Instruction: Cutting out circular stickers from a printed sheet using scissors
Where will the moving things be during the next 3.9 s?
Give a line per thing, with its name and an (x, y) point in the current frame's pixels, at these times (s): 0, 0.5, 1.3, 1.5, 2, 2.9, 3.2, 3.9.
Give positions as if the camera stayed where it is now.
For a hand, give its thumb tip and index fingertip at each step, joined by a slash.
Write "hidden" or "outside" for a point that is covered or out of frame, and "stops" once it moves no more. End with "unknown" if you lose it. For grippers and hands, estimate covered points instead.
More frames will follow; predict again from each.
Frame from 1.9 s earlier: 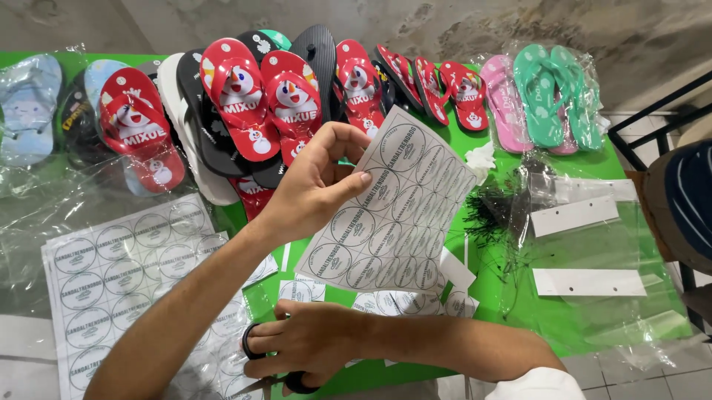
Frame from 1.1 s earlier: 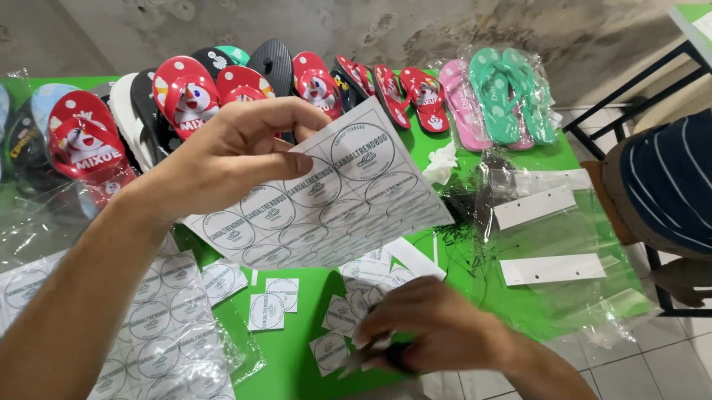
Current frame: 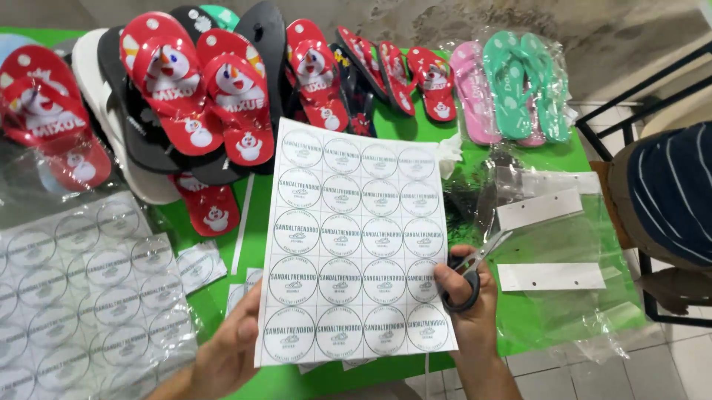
printed sticker sheet: (356, 244) (301, 281) (294, 265) (296, 262) (283, 286) (227, 278) (229, 275) (239, 272)
black-handled scissors: (469, 267) (416, 308) (418, 326) (405, 328) (402, 339) (383, 359) (375, 365) (376, 362)
right hand: (441, 267)/(455, 251) (388, 305)/(405, 286) (391, 330)/(405, 310) (377, 330)/(391, 315) (372, 337)/(389, 323) (361, 377)/(376, 357) (353, 386)/(374, 363) (356, 377)/(378, 358)

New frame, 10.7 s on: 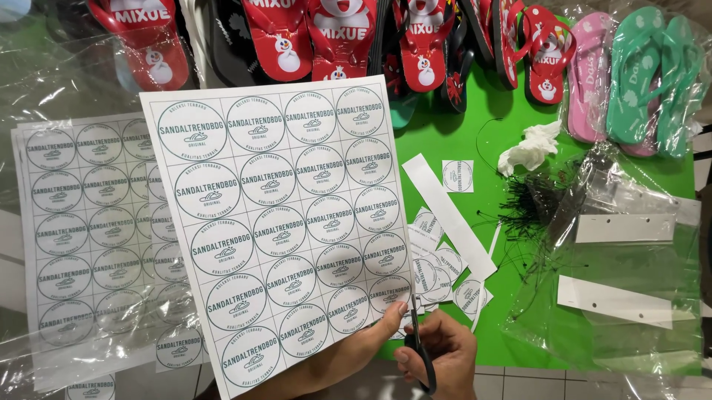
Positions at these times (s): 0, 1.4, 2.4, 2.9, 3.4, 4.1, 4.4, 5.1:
printed sticker sheet: (303, 228) (307, 230) (311, 231) (313, 231) (318, 229) (318, 229) (320, 230) (324, 230)
left hand: (403, 302)/(399, 277) (405, 305)/(397, 278) (406, 308)/(403, 287) (408, 310)/(402, 289) (409, 310)/(409, 315) (411, 310)/(412, 312) (412, 312)/(410, 315) (413, 316)/(406, 330)

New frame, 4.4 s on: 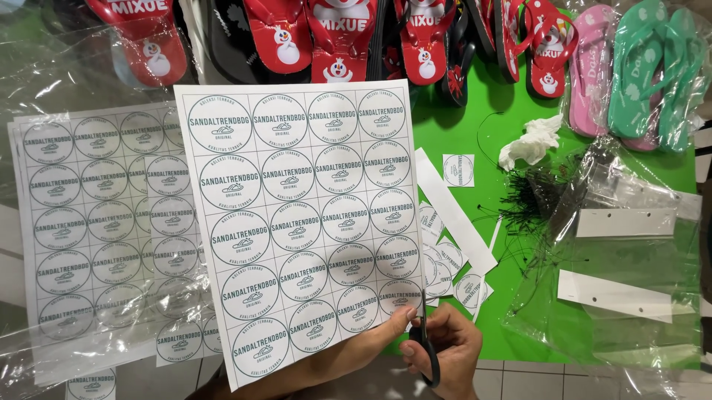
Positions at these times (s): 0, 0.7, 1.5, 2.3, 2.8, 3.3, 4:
printed sticker sheet: (320, 224) (324, 225) (333, 214) (349, 212) (353, 212) (355, 216) (362, 214)
black-handled scissors: (424, 337) (426, 338) (424, 334) (430, 331) (434, 327) stops
left hand: (413, 306)/(410, 309) (414, 310)/(407, 325) (383, 289)/(395, 271) (386, 286)/(375, 258) (387, 283)/(383, 260) (389, 288)/(384, 259) (392, 290)/(384, 258)
right hand: (402, 345)/(428, 333) (403, 346)/(430, 334) (401, 337)/(428, 330) (406, 327)/(431, 323) (409, 323)/(433, 323) stops

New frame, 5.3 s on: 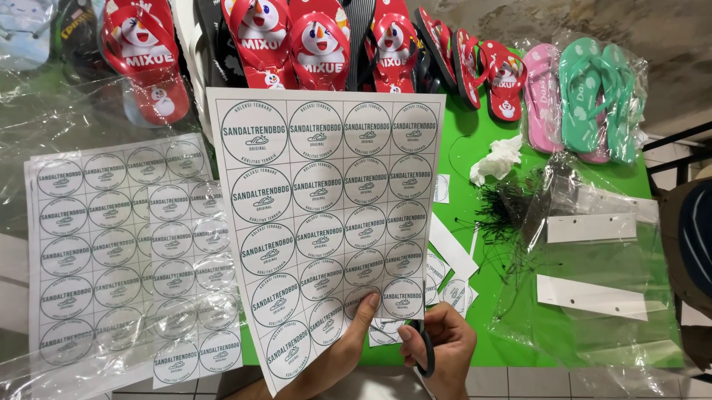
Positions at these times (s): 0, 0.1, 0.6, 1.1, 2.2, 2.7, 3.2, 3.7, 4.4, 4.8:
printed sticker sheet: (343, 230) (344, 230) (349, 235) (349, 237) (350, 240) (349, 239) (350, 238) stops
left hand: (375, 296)/(365, 268) (375, 296)/(366, 267) (377, 297)/(371, 271) (375, 298)/(364, 268) (376, 299)/(369, 270) (375, 299)/(371, 272) (376, 301)/(372, 273) (378, 302)/(374, 276) (378, 304)/(378, 279) (378, 305)/(379, 281)
right hand: (400, 328)/(423, 329) (400, 328)/(423, 329) (401, 326)/(424, 329) (397, 325)/(427, 305) (399, 329)/(408, 313) stops

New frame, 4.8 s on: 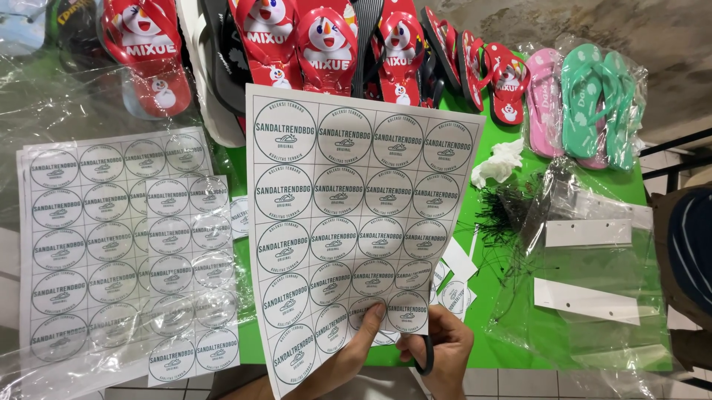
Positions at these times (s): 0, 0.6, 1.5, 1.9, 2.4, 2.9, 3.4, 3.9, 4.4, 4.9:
left hand: (381, 305)/(381, 281) (380, 307)/(380, 283) (384, 309)/(382, 285) (383, 310)/(384, 282) (385, 313)/(384, 281) (386, 314)/(384, 282) (385, 313)/(380, 283) (386, 315)/(384, 280) (388, 316)/(403, 340) (389, 319)/(399, 329)

